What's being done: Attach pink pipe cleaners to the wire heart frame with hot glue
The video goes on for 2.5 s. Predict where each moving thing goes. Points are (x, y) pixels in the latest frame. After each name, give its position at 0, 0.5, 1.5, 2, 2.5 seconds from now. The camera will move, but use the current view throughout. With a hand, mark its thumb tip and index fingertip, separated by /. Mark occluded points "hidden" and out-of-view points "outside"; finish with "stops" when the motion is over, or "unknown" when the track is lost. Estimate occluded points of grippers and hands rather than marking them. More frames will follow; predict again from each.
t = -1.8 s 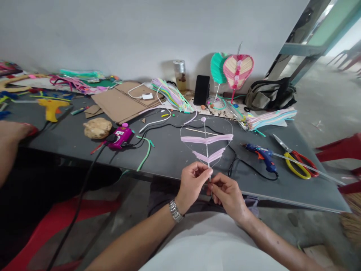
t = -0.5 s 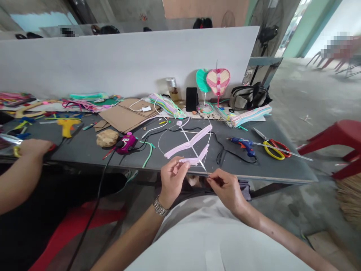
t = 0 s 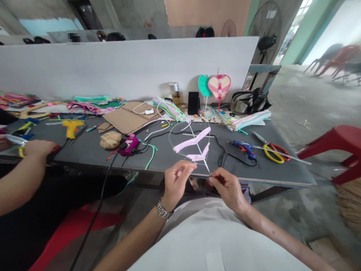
wire heart frame with pink pipe cleaners: (196, 142) (193, 144) (189, 150) (193, 150) (208, 136)
left hand: (191, 164)/(195, 168) (203, 164)/(203, 167) (186, 146)/(188, 146) (196, 150)/(195, 149) (193, 160)/(193, 163)
right hand: (210, 178)/(211, 182) (205, 182)/(208, 184) (202, 182)/(205, 186) (206, 185)/(208, 188) (213, 173)/(215, 176)

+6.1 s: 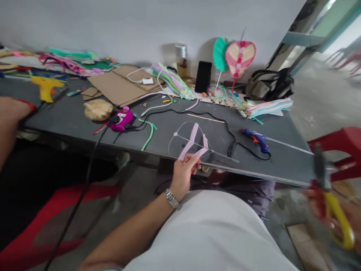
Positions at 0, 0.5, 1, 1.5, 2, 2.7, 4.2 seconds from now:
scissors with red and yellow handles: hidden (230, 182) (228, 178) (227, 176) (227, 174) (231, 172) (310, 166)
left hand: (202, 155)/(199, 161) (196, 158)/(197, 162) (197, 159)/(199, 164) (197, 159)/(200, 164) (198, 160)/(201, 163) (201, 159)/(202, 160) (188, 159)/(189, 161)

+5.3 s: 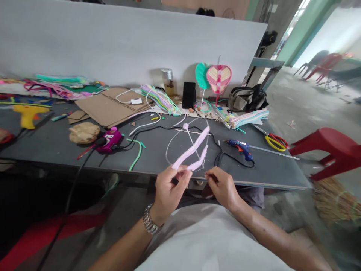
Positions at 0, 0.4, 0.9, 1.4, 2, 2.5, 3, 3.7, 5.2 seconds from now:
wire heart frame with pink pipe cleaners: (195, 148) (207, 144) (200, 150) (200, 155) (204, 155) (200, 153) (201, 154) (199, 156) (195, 133)
left hand: (188, 173)/(190, 172) (204, 169)/(209, 172) (202, 170)/(203, 175) (202, 172)/(202, 179) (204, 173)/(204, 179) (199, 152)/(199, 158) (201, 155)/(200, 161) (200, 153)/(199, 157) (196, 133)/(193, 132)
right hand: (207, 175)/(206, 179) (210, 189)/(208, 190) (200, 190)/(202, 190) (208, 166)/(211, 170) (208, 157)/(208, 160) (202, 155)/(205, 158) (202, 156)/(203, 159) (202, 154)/(205, 159) (252, 119)/(250, 121)

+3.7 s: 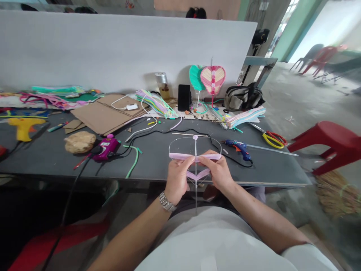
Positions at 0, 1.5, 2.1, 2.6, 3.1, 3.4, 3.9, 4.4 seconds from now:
wire heart frame with pink pipe cleaners: (196, 159) (192, 135) (194, 135) (194, 135) (194, 134) (194, 134) (191, 143) (183, 155)
single pink pipe cleaner: hidden hidden hidden hidden hidden (227, 100) (211, 128) (192, 146)
left hand: (196, 156)/(197, 160) (193, 135)/(190, 135) (194, 134)/(192, 135) (194, 134)/(192, 135) (195, 131)/(194, 135) (194, 131)/(194, 135) (183, 134)/(188, 137) (164, 151)/(170, 149)
right hand: (199, 157)/(202, 161) (250, 117)/(248, 119) (242, 116)/(241, 119) (250, 111)/(246, 112) unknown

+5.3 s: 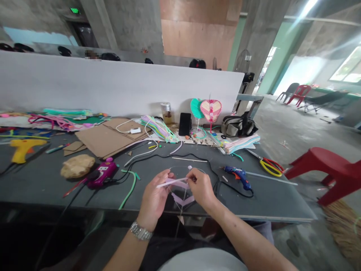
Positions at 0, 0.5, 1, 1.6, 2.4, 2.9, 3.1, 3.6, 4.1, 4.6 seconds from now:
wire heart frame with pink pipe cleaners: (186, 187) (189, 183) (193, 181) (193, 179) (192, 180) (193, 180) (194, 180) (186, 184) (181, 184) (179, 185)
single pink pipe cleaner: (185, 179) (188, 175) (192, 173) (194, 171) (193, 171) (193, 170) (193, 170) (188, 176) (208, 178) (195, 175)
left hand: (169, 175)/(168, 172) (146, 177)/(145, 194) (158, 193)/(157, 192) (156, 191)/(153, 190) (155, 191)/(155, 193) (155, 193)/(156, 189) (157, 192)/(155, 198) (176, 177)/(175, 175) (170, 176)/(167, 173) (166, 177)/(164, 173)
right hand: (189, 180)/(187, 182) (192, 176)/(191, 178) (195, 174)/(195, 175) (195, 172)/(196, 174) (194, 172)/(195, 174) (195, 172)/(196, 173) (195, 172)/(196, 173) (189, 177)/(191, 180) (207, 182)/(209, 188) (196, 180)/(193, 186)

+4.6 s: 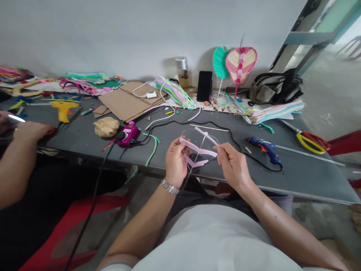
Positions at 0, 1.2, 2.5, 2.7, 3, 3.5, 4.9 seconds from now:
wire heart frame with pink pipe cleaners: (199, 151) (199, 156) (201, 156) (205, 157) (208, 158) (207, 158) (204, 149)
single pink pipe cleaner: (217, 144) (218, 154) (219, 155) (224, 155) (227, 157) (227, 156) (217, 146)
left hand: (186, 142)/(184, 139) (185, 139)/(183, 142) (188, 139)/(185, 142) (191, 140)/(189, 142) (193, 140)/(191, 141) (190, 142)/(190, 143) (190, 135)/(188, 139)
right hand: (220, 149)/(214, 154) (210, 154)/(204, 153) (209, 157)/(205, 158) (214, 158)/(208, 159) (217, 158)/(211, 159) (216, 159)/(210, 161) unknown

